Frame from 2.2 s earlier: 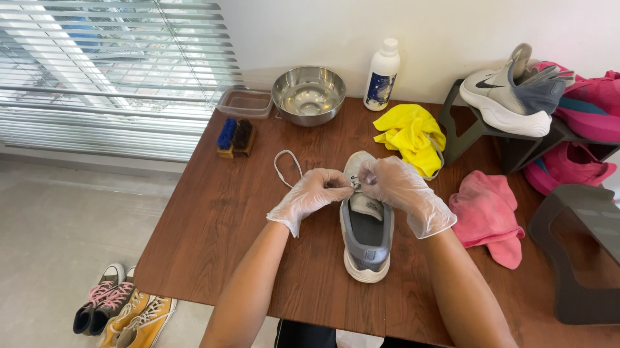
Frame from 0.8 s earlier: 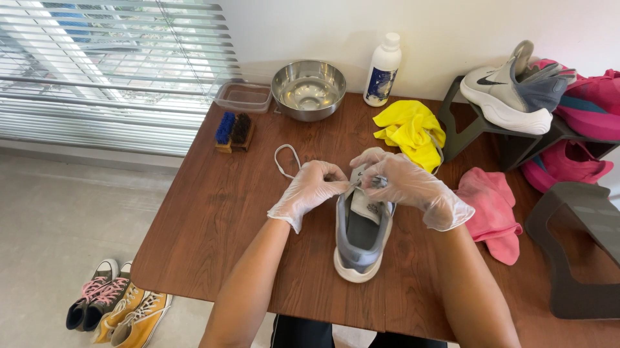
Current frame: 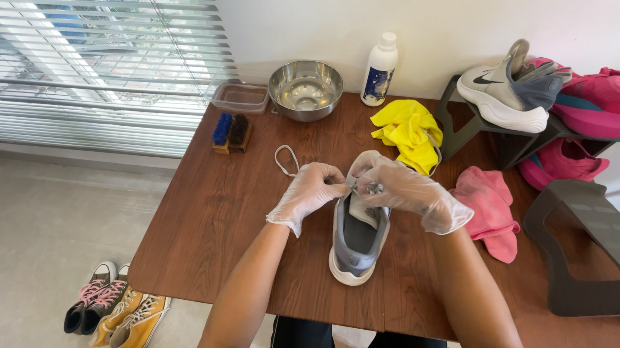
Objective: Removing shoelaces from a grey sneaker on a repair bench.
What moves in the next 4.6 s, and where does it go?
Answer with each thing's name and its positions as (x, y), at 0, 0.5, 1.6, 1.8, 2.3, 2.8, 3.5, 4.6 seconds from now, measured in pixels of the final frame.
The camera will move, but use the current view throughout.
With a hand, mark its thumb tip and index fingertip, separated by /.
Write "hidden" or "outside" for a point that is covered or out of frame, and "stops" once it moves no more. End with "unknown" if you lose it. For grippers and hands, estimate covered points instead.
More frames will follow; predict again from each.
right hand: (358, 205)/(363, 203) (355, 194)/(362, 190) (348, 193)/(357, 183) (346, 199)/(356, 185) (350, 194)/(350, 189) (357, 201)/(358, 201) (346, 192)/(350, 188) (347, 196)/(351, 189)

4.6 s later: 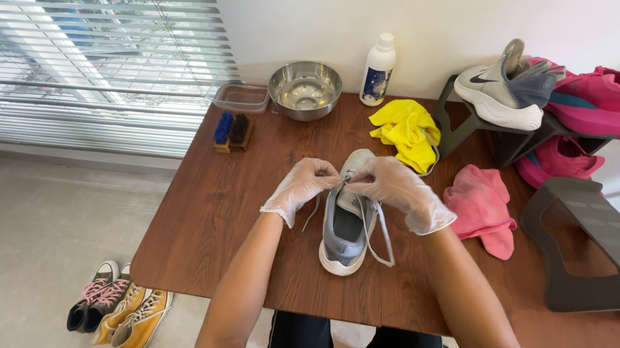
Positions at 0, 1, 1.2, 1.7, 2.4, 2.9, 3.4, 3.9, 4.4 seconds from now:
light grey shoelace: (355, 191) (378, 196) (380, 194) (373, 193) (365, 195) (356, 194) (358, 195) (358, 193) (346, 185)
left hand: (344, 182)/(340, 182) (343, 186)/(340, 185) (339, 189)/(337, 189) (339, 190)/(354, 192) (347, 202)/(338, 211) (349, 197)/(337, 202) (348, 210)/(343, 194) (349, 174)/(347, 173) (339, 162)/(339, 166)
right hand: (344, 193)/(348, 187) (452, 206)/(444, 204) (460, 175)/(449, 189) (372, 188)/(373, 186) (360, 192)/(372, 194) (360, 206)/(371, 200) (370, 195)/(372, 197) (356, 181)/(359, 177) (366, 210)/(371, 194)

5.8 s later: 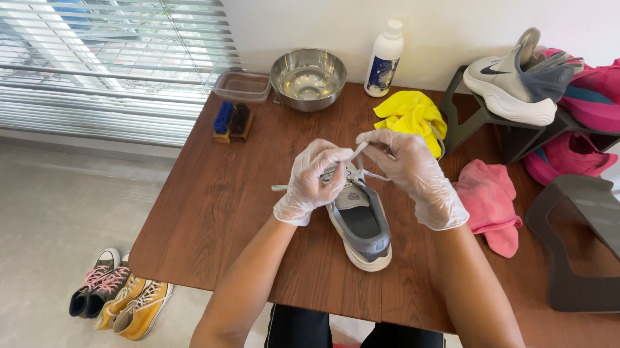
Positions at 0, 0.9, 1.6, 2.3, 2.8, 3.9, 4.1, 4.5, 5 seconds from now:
light grey shoelace: (353, 161) (350, 172) (351, 178) (350, 179) (351, 176) (356, 169) (356, 172) (355, 169) (349, 169)
left hand: (341, 162)/(353, 155) (348, 160)/(353, 164) (351, 190)/(346, 181) (351, 191)/(348, 182) (358, 191)/(351, 183) (353, 176)/(348, 177) (354, 182)/(350, 179) (354, 173)/(348, 177) (362, 184)/(354, 168)
right hand: (363, 152)/(360, 142) (362, 172)/(358, 166) (357, 186)/(363, 180) (361, 181)/(363, 171) (356, 182)/(357, 178) (369, 177)/(371, 175) (364, 178)/(369, 176) (367, 180)/(372, 177) (361, 178)/(361, 173)

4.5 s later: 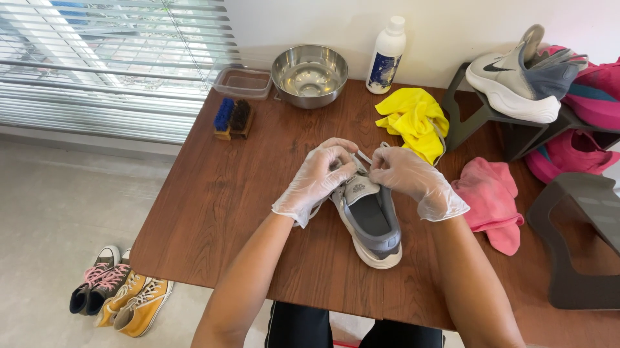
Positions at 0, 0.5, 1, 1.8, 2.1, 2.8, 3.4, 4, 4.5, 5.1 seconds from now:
light grey shoelace: (357, 166) (351, 166) (348, 173) (344, 176) (339, 180) (346, 161) (346, 165) (336, 160) (338, 171) (348, 167)
left hand: (356, 170)/(350, 174) (365, 180)/(357, 164) (364, 181)/(364, 172) (341, 148)/(338, 144) (349, 153)/(346, 148) (369, 176)/(368, 169) (357, 164)/(358, 163) (315, 120)/(317, 122) (332, 140)/(329, 112) (354, 176)/(355, 166)
right hand: (369, 177)/(374, 174) (363, 175)/(364, 169) (349, 174)/(355, 169) (373, 184)/(376, 179) (362, 176)/(360, 168) (357, 161)/(359, 155) (373, 183)/(377, 170) (375, 174)/(378, 171) (365, 172)/(363, 164) (353, 171)/(360, 166)

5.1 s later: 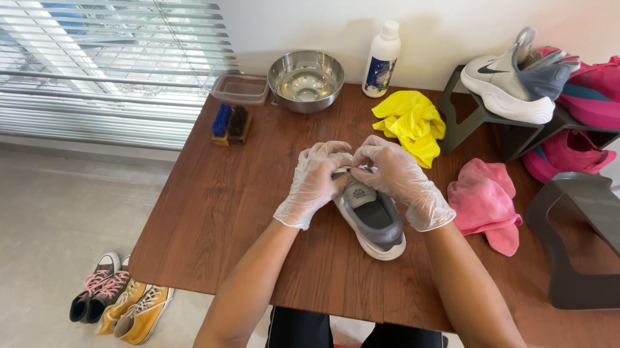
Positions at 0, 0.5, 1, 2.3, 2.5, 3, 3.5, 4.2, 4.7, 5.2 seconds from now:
light grey shoelace: (346, 170) (355, 163) (338, 161) (353, 164) (358, 159) (402, 158) (398, 170) (379, 167) (361, 167) (361, 169)
left hand: (351, 179)/(353, 169) (356, 164)/(357, 163) (310, 127)/(315, 137) (340, 171)/(344, 147) (329, 156)/(328, 135) (319, 150)/(321, 127) (320, 138)/(322, 144) (313, 139)/(324, 130) (354, 170)/(347, 169) (360, 188)/(354, 166)
right hand: (351, 174)/(357, 168) (370, 177)/(372, 171) (379, 177)/(375, 174) (356, 167)/(367, 165) (387, 132)/(390, 136) (569, 97)/(574, 85) (496, 114)/(488, 113) (432, 145)/(438, 128) (374, 179)/(372, 167) (373, 173)/(371, 162)

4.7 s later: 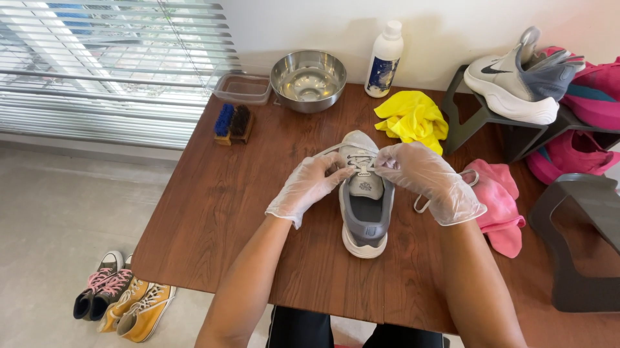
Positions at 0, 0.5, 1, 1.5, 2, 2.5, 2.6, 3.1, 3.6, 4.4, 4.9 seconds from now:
light grey shoelace: (361, 168) (361, 170) (356, 174) stops
left hand: (355, 171)/(348, 170) (360, 189)/(354, 167) (355, 187)/(348, 178) (347, 177)/(339, 174) (337, 172)/(346, 173) (343, 175)/(344, 171) (348, 178)/(346, 171) (348, 185)/(343, 174) (342, 174)/(337, 165) (328, 158)/(326, 152) (334, 169)/(334, 167)
right hand: (375, 180)/(372, 168) (373, 174)/(372, 163) (370, 189)/(363, 172) (376, 190)/(366, 172) (377, 188)/(375, 168) (375, 191)/(384, 178) (376, 190)/(385, 178) (379, 192)/(386, 183) (384, 191)/(390, 184) (384, 189)/(384, 183) (386, 189)/(384, 182)

